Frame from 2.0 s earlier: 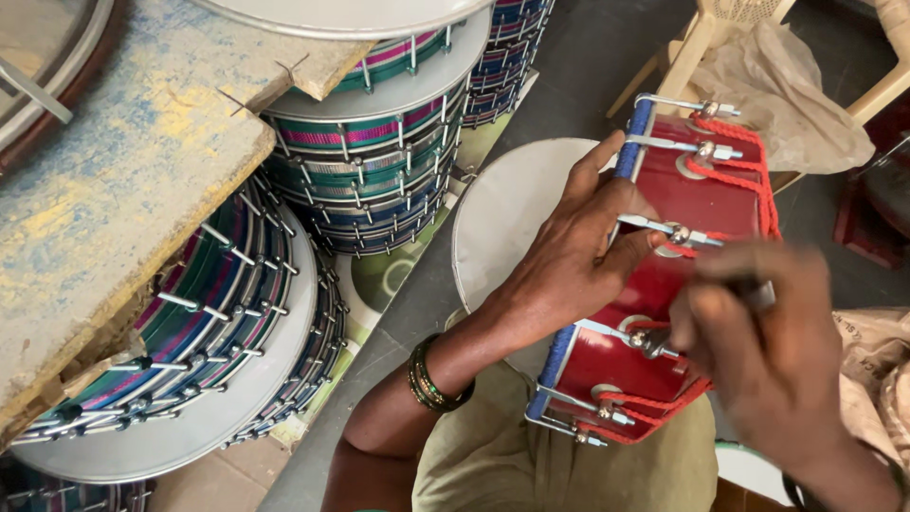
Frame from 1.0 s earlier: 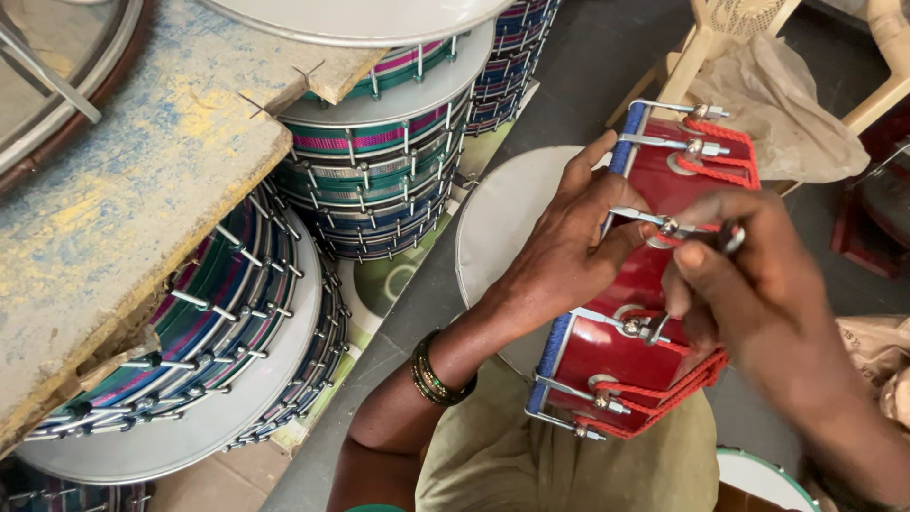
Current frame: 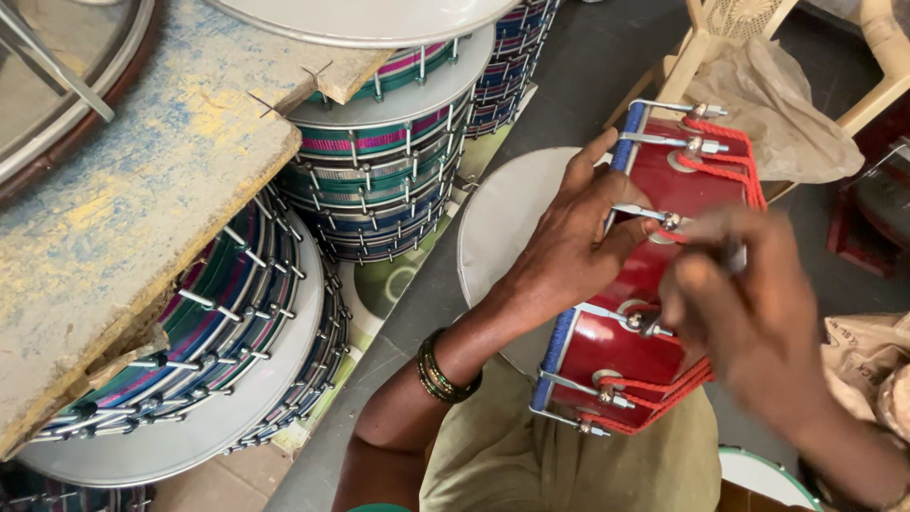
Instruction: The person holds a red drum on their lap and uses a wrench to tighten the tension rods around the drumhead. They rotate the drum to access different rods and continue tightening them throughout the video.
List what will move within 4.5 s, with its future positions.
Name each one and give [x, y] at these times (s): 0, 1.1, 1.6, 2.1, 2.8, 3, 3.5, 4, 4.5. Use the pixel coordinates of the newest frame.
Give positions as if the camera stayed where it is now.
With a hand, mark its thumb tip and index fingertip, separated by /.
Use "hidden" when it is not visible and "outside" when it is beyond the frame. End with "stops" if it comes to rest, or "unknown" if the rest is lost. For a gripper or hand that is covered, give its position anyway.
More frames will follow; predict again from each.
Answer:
red drum with rope lacing: [647, 272] [668, 269] [670, 283] [676, 280] [672, 282] [678, 285] [674, 285] [678, 280] [685, 286]
metal wrench: [697, 292] [693, 364] [849, 223] [758, 171] [777, 248] [697, 292] [779, 193] [726, 278] [824, 299]
left hand: [647, 226]/[645, 208] [651, 226]/[651, 211] [656, 242]/[658, 228] [671, 251]/[673, 233] [666, 252]/[668, 235] [674, 252]/[672, 231] [670, 253]/[671, 234] [669, 248]/[670, 230] [676, 259]/[678, 242]
right hand: [682, 279]/[686, 263] [660, 377]/[656, 355] [898, 196]/[880, 186] [769, 112]/[758, 119] [741, 243]/[754, 231] [677, 348]/[661, 335] [799, 138]/[795, 130] [705, 310]/[707, 285] [821, 300]/[803, 296]

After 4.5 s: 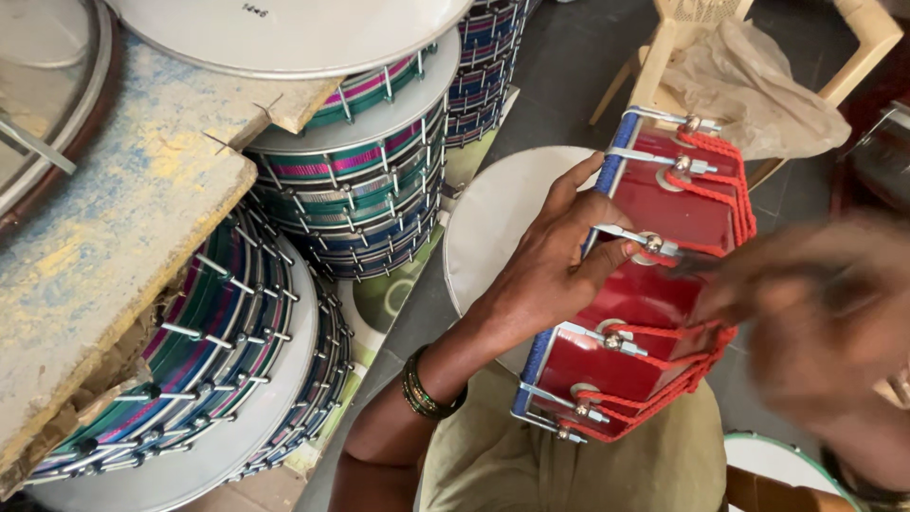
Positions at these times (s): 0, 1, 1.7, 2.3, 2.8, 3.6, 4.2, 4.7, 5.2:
red drum with rope lacing: [636, 277] [669, 283] [704, 282] [707, 283] [717, 284] [715, 281] [727, 281] [738, 287] [739, 289]
metal wrench: [761, 277] [829, 289] [809, 248] [833, 275] [822, 277] [857, 264] [862, 313] [874, 296] [869, 352]
left hand: [624, 251]/[623, 235] [668, 284]/[669, 268] [706, 305]/[710, 293] [708, 307]/[712, 291] [712, 316]/[722, 294] [714, 301]/[718, 288] [721, 308]/[731, 291] [739, 315]/[750, 296] [743, 317]/[753, 297]
right hand: [756, 279]/[743, 276] [856, 285]/[813, 318] [835, 202]/[820, 184] [879, 262]/[877, 238] [852, 248]/[831, 224] outside/[894, 214] [891, 326]/[874, 294] outside [898, 374]/[857, 360]

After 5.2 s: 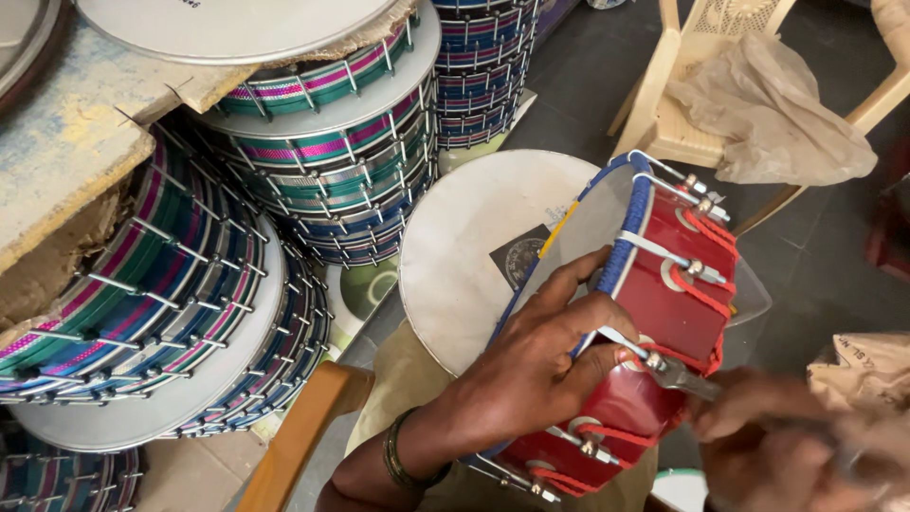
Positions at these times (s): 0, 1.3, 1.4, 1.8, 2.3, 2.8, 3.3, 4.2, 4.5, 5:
red drum with rope lacing: [620, 324] [595, 325] [582, 322] [598, 324] [596, 330] [595, 336] [614, 336] [590, 345] [614, 342] [612, 343]
metal wrench: [761, 415] [721, 459] [798, 447] [735, 383] [694, 435] [758, 381] [742, 397] [776, 385] [747, 367] [731, 438]
left hand: [620, 355]/[630, 336] [586, 344]/[608, 325] [576, 338]/[595, 319] [571, 361]/[596, 339] [579, 361]/[599, 338] [583, 362]/[601, 343] [597, 386]/[618, 361] [579, 368]/[593, 354] [590, 389]/[609, 377] [591, 374]/[614, 361]
right hand: [781, 445]/[751, 421] [692, 478]/[690, 449] [778, 472]/[744, 449] [819, 405]/[781, 366] [722, 470]/[701, 425] [845, 403]/[803, 370] [789, 405]/[768, 371] [838, 390]/[791, 352] [794, 350]/[765, 304] [728, 434]/[741, 407]

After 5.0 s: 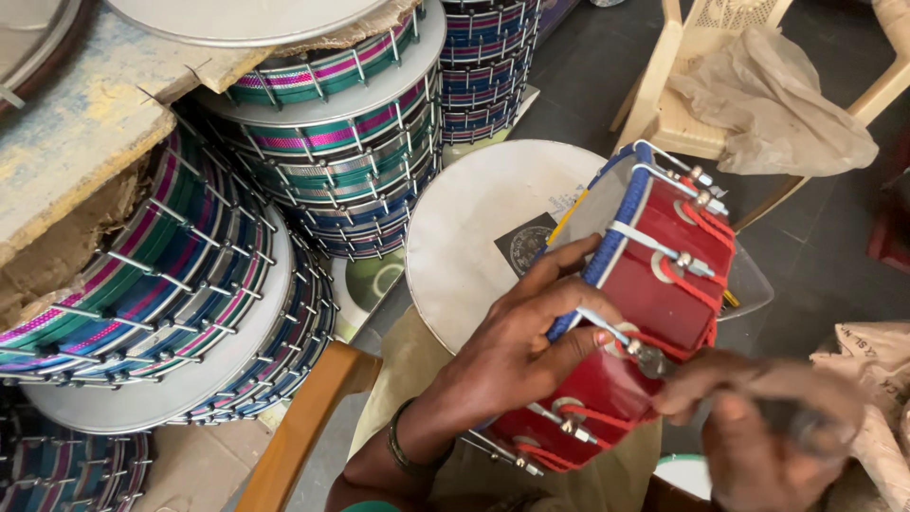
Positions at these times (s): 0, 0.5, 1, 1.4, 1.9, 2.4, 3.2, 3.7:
red drum with rope lacing: [619, 307] [593, 310] [624, 316] [625, 316] [620, 311] [578, 302] [558, 304] [514, 277]
metal wrench: [732, 395] [766, 345] [750, 338] [740, 344] [708, 385] [735, 326] [744, 327] [669, 307]
left hand: [599, 338]/[621, 322] [583, 316]/[591, 299] [594, 358]/[612, 342] [601, 359]/[617, 342] [595, 339]/[610, 320] [563, 305]/[570, 282] [558, 255]/[558, 238] [496, 202]/[494, 201]
right hand: [730, 393]/[742, 366] [801, 345]/[786, 317] [779, 320]/[751, 288] [766, 325]/[742, 296] [708, 397]/[705, 370] [761, 328]/[736, 323] [780, 329]/[736, 328] [661, 288]/[649, 290]

